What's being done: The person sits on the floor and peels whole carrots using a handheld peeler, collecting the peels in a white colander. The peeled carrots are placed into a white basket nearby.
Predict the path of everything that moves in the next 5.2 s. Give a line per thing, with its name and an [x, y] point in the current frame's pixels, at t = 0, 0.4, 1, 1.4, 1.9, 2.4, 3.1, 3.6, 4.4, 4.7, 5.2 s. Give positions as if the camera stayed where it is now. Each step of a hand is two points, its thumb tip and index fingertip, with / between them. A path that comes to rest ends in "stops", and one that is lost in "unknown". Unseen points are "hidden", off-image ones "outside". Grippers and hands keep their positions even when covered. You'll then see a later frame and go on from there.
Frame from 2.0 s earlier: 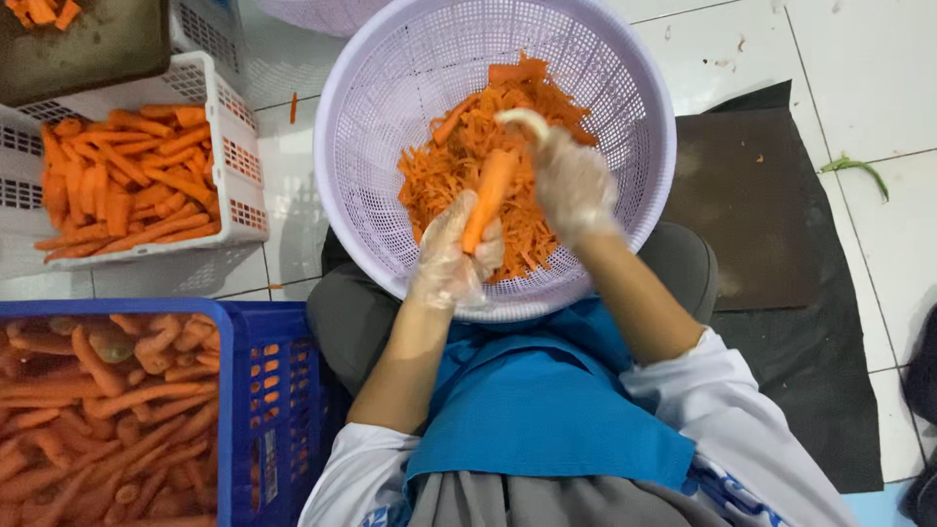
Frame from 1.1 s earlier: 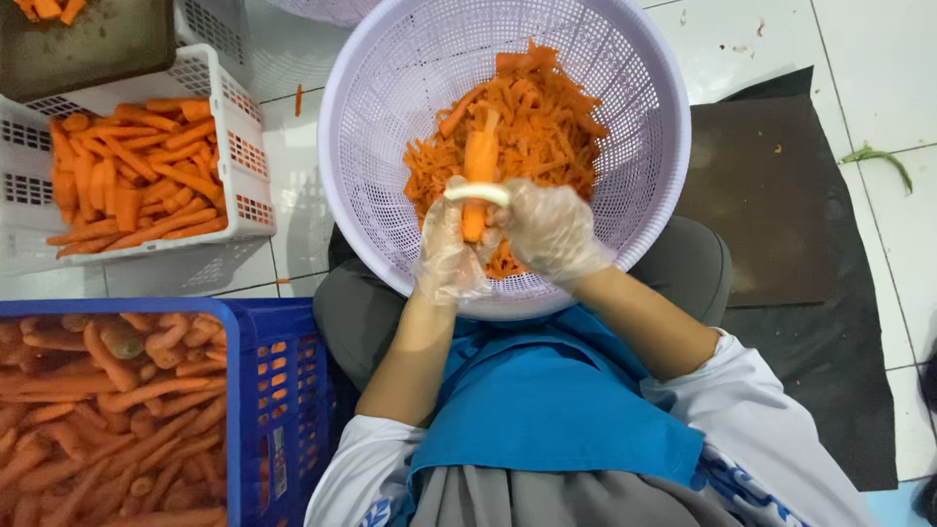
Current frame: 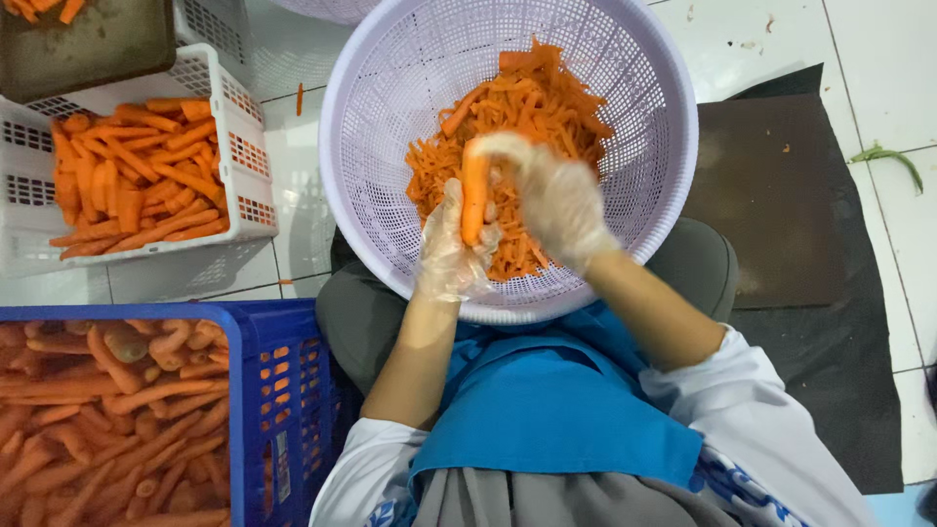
white handheld peeler: [508, 146] [552, 99] [558, 88] [531, 116] [527, 120] [511, 125] [562, 91] [520, 175] [500, 181] [543, 106] [545, 110]
thick blunt carrot: [474, 192] [479, 198] [479, 191] [486, 198] [486, 200] [483, 202] [475, 200] [494, 174] [477, 191] [488, 201] [482, 204]
left hand: [449, 187]/[485, 186] [452, 193]/[487, 203] [446, 187]/[490, 185] [453, 193]/[494, 193] [453, 194]/[489, 198] [455, 197]/[492, 198] [451, 196]/[502, 195] [470, 163]/[493, 166] [456, 185]/[494, 181] [459, 191]/[499, 191] [453, 194]/[493, 194]
right hand: [516, 160]/[539, 169] [548, 118]/[559, 146] [551, 122]/[559, 139] [531, 127]/[550, 154] [531, 140]/[546, 159] [521, 147]/[543, 161] [551, 113]/[542, 142] [499, 192]/[508, 174] [520, 184]/[506, 173] [545, 133]/[557, 150] [547, 128]/[560, 149]

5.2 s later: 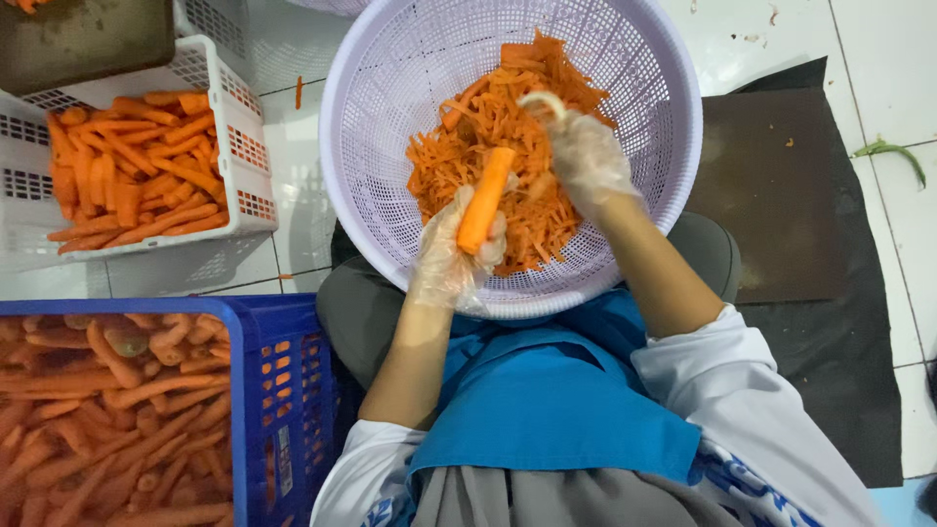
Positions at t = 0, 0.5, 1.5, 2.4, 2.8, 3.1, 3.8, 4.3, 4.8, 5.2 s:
white handheld peeler: [549, 104] [524, 113] [502, 143] [491, 189] [555, 101] [525, 126] [622, 114] [590, 113] [542, 137] [524, 132]
thick blunt carrot: [485, 199] [481, 197] [475, 199] [479, 193] [474, 190] [483, 194] [373, 143] [137, 154] stops
slender tapered carrot: [461, 107] [461, 107] [461, 107] [461, 107] [461, 107] [461, 107] hidden hidden hidden [478, 141]
left hand: [456, 189]/[496, 190] [456, 188]/[484, 177] [450, 186]/[488, 197] [456, 186]/[488, 185] [455, 190]/[491, 187] [464, 190]/[499, 190] [387, 160]/[393, 166] [358, 42]/[352, 53] [478, 118]/[471, 114] [463, 137]/[479, 130]
right hand: [550, 122]/[563, 143] [533, 138]/[551, 157] [517, 159]/[537, 167] [507, 182]/[520, 182] [549, 133]/[558, 147] [532, 153]/[544, 166] [578, 133]/[590, 145] [550, 140]/[553, 152] [532, 163]/[529, 155] [532, 157]/[528, 154]

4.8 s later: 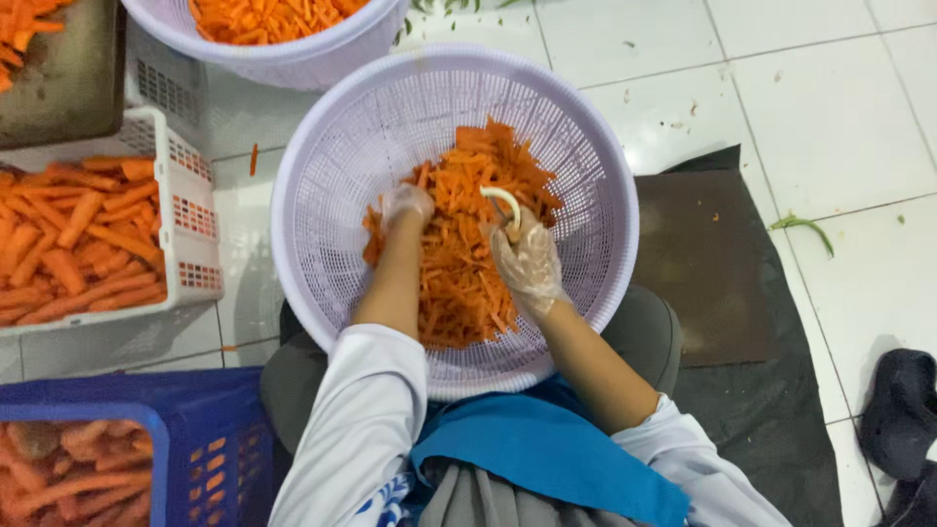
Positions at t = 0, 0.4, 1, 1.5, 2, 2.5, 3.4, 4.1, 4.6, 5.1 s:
white handheld peeler: [507, 205] [490, 200] [499, 189] [509, 172] [508, 176] [493, 181] [456, 259] [470, 226] [464, 235] [512, 175]
slender tapered carrot: hidden [447, 207] [444, 256] stops
left hand: [445, 180]/[438, 176] [432, 203]/[447, 196] [420, 260]/[444, 259] [412, 261]/[452, 256] [411, 272]/[452, 262] [414, 265]/[456, 253] [416, 261]/[453, 269] [420, 264]/[447, 250] [418, 263]/[452, 253] [415, 266]/[458, 252]
right hand: [498, 228]/[495, 220] [497, 223]/[494, 219] [499, 216]/[512, 230] [506, 197]/[509, 213] [507, 210]/[512, 214] [500, 199]/[515, 222] [470, 268]/[479, 256] [480, 235]/[497, 233] [484, 238]/[495, 238] [508, 203]/[511, 215]

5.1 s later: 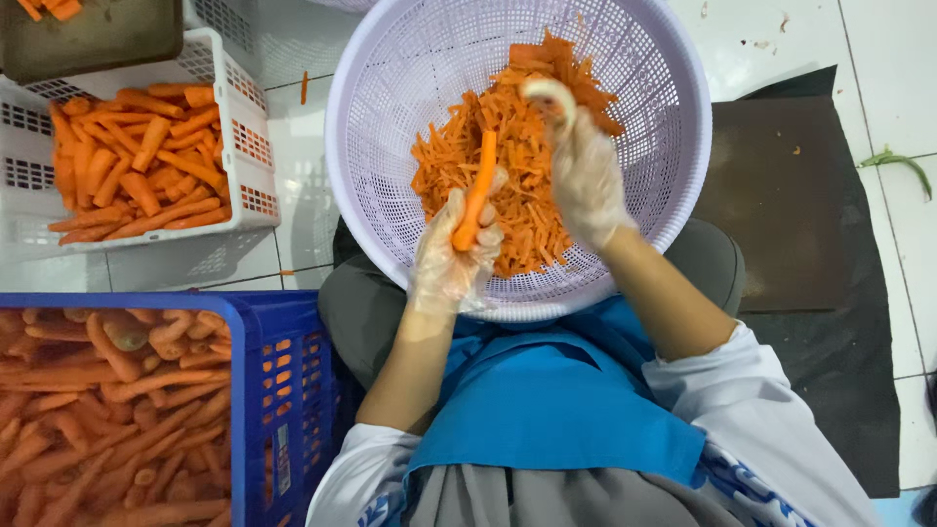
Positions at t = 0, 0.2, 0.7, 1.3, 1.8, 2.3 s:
white handheld peeler: [556, 97] [495, 186] [582, 112] [502, 178] [527, 124] [526, 123]
slender tapered carrot: [479, 190] [483, 197] [492, 174] [487, 188] stops
left hand: [449, 196]/[494, 184] [455, 195]/[495, 191] [441, 155]/[475, 157] [470, 177]/[493, 175] [466, 197]/[499, 196] [466, 200]/[503, 190]
right hand: [551, 129]/[552, 144] [508, 176]/[523, 176] [528, 153]/[529, 159] [528, 190]/[530, 183] [546, 147]/[559, 155] [536, 143]/[542, 152]

